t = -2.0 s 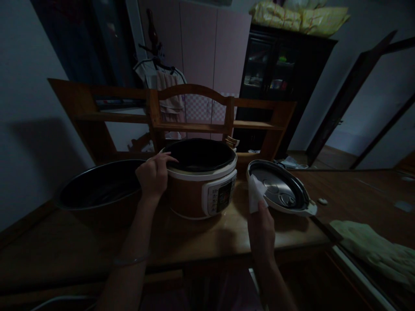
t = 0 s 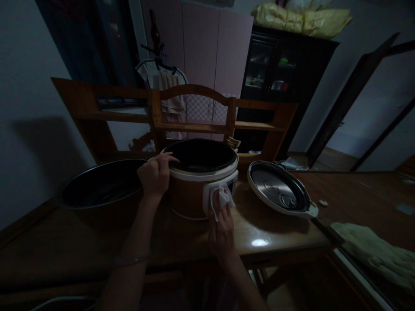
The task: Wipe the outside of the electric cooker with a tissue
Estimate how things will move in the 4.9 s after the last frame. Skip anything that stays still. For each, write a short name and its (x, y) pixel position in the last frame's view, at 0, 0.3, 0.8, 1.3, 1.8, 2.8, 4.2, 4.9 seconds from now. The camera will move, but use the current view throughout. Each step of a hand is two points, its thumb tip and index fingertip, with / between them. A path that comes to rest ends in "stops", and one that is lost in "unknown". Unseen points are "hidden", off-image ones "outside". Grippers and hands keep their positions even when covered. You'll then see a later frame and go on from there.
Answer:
white tissue: (223, 198) (238, 193) (231, 197) (237, 191) (226, 202) (224, 208) (239, 200) (240, 193)
right hand: (213, 214)/(218, 194) (232, 204)/(234, 187) (224, 210)/(229, 192) (232, 202)/(236, 186) (218, 217)/(220, 196) (217, 228)/(217, 207) (234, 211)/(234, 194) (234, 205)/(233, 187)

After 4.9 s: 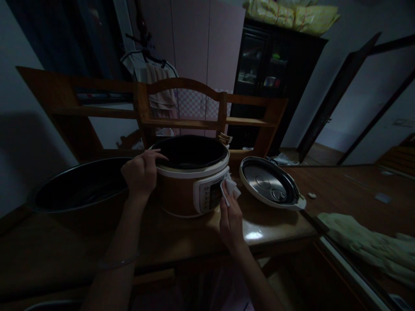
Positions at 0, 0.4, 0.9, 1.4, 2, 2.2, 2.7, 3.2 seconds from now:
white tissue: (231, 189) (230, 189) (229, 193) (229, 187) (224, 196) (229, 201) (224, 192) (217, 200)
right hand: (224, 201)/(223, 183) (224, 201)/(223, 183) (226, 205)/(224, 187) (224, 197)/(225, 181) (218, 209)/(221, 191) (219, 219)/(221, 198) (216, 205)/(220, 185) (209, 216)/(211, 195)

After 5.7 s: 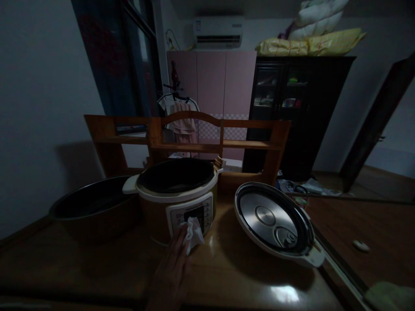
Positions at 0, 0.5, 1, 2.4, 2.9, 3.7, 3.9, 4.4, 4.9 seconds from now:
white tissue: (193, 233) (194, 233) (192, 236) (188, 241) (195, 229) (200, 234) (208, 239) (190, 230) (208, 244)
left hand: (187, 258)/(191, 236) (187, 258)/(190, 235) (183, 266)/(186, 239) (140, 183)/(158, 187) (134, 185)/(158, 187) (132, 184)/(159, 187) stops

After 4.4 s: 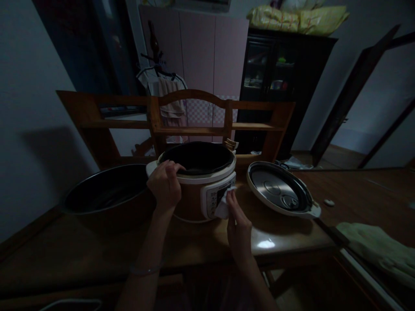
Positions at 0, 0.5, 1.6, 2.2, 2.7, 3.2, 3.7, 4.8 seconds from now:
white tissue: (224, 204) (238, 214) (238, 216) (245, 209) (250, 212) (242, 203) (235, 195) (226, 195)
right hand: (233, 212)/(229, 193) (245, 218)/(242, 199) (244, 211)/(240, 204) (245, 218)/(247, 207) (254, 209)/(248, 203) unknown

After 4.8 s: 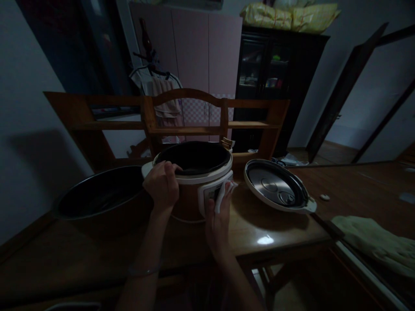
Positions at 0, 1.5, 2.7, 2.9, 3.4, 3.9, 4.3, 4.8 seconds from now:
white tissue: (224, 194) (215, 200) (228, 199) (226, 195) (213, 204) (231, 193) (215, 199) (208, 206)
right hand: (210, 201)/(228, 185) (197, 226)/(208, 206) (216, 204)/(231, 189) (217, 203)/(227, 187) (204, 217)/(213, 197) (222, 201)/(233, 184) (206, 210)/(216, 190) (201, 223)/(205, 200)

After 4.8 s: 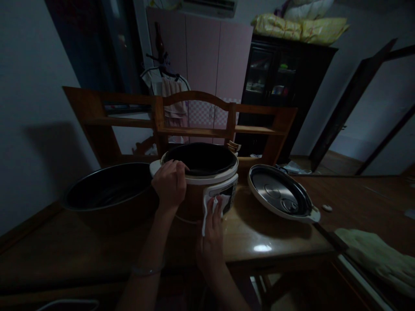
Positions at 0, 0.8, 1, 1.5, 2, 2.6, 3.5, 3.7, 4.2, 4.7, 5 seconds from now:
white tissue: (213, 207) (200, 203) (198, 213) (210, 226) (222, 228) (209, 220) (215, 233) (224, 239) (255, 189) (245, 190) (243, 200)
right hand: (205, 224)/(211, 202) (196, 222)/(188, 196) (202, 228)/(187, 207) (213, 242)/(199, 228) (226, 248)/(213, 227) (212, 235)/(199, 217) (218, 251)/(205, 229) (228, 251)/(217, 231) (259, 194)/(253, 187) (249, 192)/(240, 187) (248, 199)/(242, 198)

